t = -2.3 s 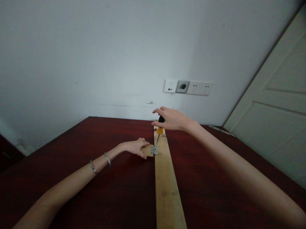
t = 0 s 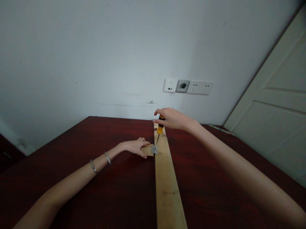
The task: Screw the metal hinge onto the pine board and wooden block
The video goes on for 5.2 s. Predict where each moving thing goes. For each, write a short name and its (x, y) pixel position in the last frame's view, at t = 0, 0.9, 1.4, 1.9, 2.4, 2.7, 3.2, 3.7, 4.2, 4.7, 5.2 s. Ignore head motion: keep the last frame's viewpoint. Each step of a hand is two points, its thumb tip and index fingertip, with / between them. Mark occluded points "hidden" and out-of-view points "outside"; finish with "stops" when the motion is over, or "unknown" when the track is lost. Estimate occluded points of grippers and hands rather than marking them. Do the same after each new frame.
yellow and black screwdriver: (160, 130) (160, 130) (159, 130) (161, 129) (160, 128) (159, 129) (160, 129) (160, 130) (160, 130) (160, 128) (169, 132)
left hand: (147, 160)/(152, 146) (147, 159)/(152, 146) (147, 159)/(152, 145) (146, 161)/(150, 146) (148, 162)/(149, 147) (149, 161)/(149, 146) (149, 160)/(149, 147) (149, 161)/(149, 147) (149, 161)/(149, 147) (148, 161)/(150, 147) (152, 147)/(153, 140)
right hand: (155, 122)/(155, 117) (157, 122)/(153, 115) (158, 121)/(155, 111) (157, 121)/(157, 110) (161, 121)/(159, 111) (159, 122)/(157, 113) (159, 122)/(158, 112) (161, 123)/(158, 111) (160, 123)/(157, 112) (161, 121)/(161, 108) (167, 120)/(168, 115)

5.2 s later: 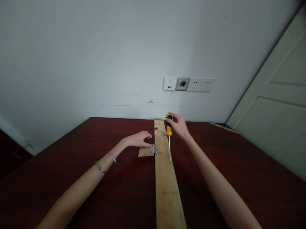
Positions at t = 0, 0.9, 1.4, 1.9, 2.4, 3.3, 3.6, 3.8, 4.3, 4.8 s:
yellow and black screwdriver: (169, 132) (165, 144) stops
left hand: (152, 147)/(153, 140) (156, 148)/(155, 148) stops
right hand: (167, 119)/(167, 114) (161, 134)/(160, 132) stops

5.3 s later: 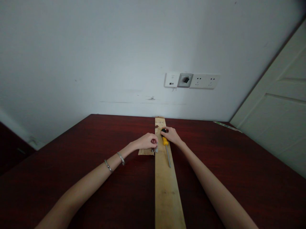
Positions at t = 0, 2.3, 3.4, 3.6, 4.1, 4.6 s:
yellow and black screwdriver: (166, 142) (166, 142) (167, 138) (169, 131) (163, 127) (161, 130)
small metal screw: (157, 146) hidden (81, 140) stops
left hand: (156, 145)/(157, 146) (88, 136)/(85, 139) (150, 158)/(154, 143) (151, 158)/(153, 145) stops
right hand: (161, 132)/(161, 131) (161, 132)/(161, 130) (164, 125)/(164, 123) (168, 118)/(170, 113) (164, 117)/(169, 104) (159, 120)/(163, 106)

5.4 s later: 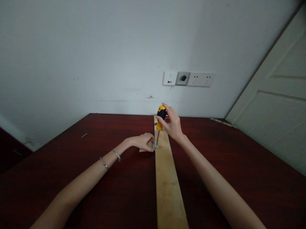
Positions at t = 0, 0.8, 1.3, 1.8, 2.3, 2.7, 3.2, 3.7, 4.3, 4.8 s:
right hand: (158, 118)/(161, 103) (150, 121)/(156, 110) (151, 123)/(153, 110) (154, 121)/(154, 111) (157, 121)/(153, 111) (158, 122)/(154, 110) (160, 123)/(154, 109) (159, 120)/(155, 109) (155, 119)/(155, 110) (157, 119)/(154, 107)

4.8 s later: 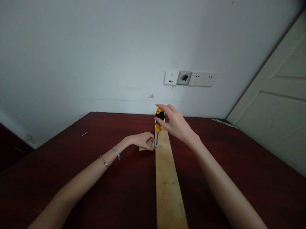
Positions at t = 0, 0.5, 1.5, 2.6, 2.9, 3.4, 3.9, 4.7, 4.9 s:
yellow and black screwdriver: (159, 127) (159, 127) (159, 128) (171, 131) (169, 140) (168, 141) stops
left hand: (152, 151)/(154, 141) (153, 151)/(154, 141) (153, 151)/(154, 141) (153, 151)/(155, 139) (157, 148)/(158, 144) (157, 147)/(156, 148) (157, 146)/(156, 148) (156, 146)/(156, 146) (156, 145)/(157, 145)
right hand: (158, 119)/(155, 106) (159, 118)/(156, 106) (156, 121)/(155, 110) (167, 117)/(166, 112) (164, 128)/(164, 129) (163, 131)/(163, 132) stops

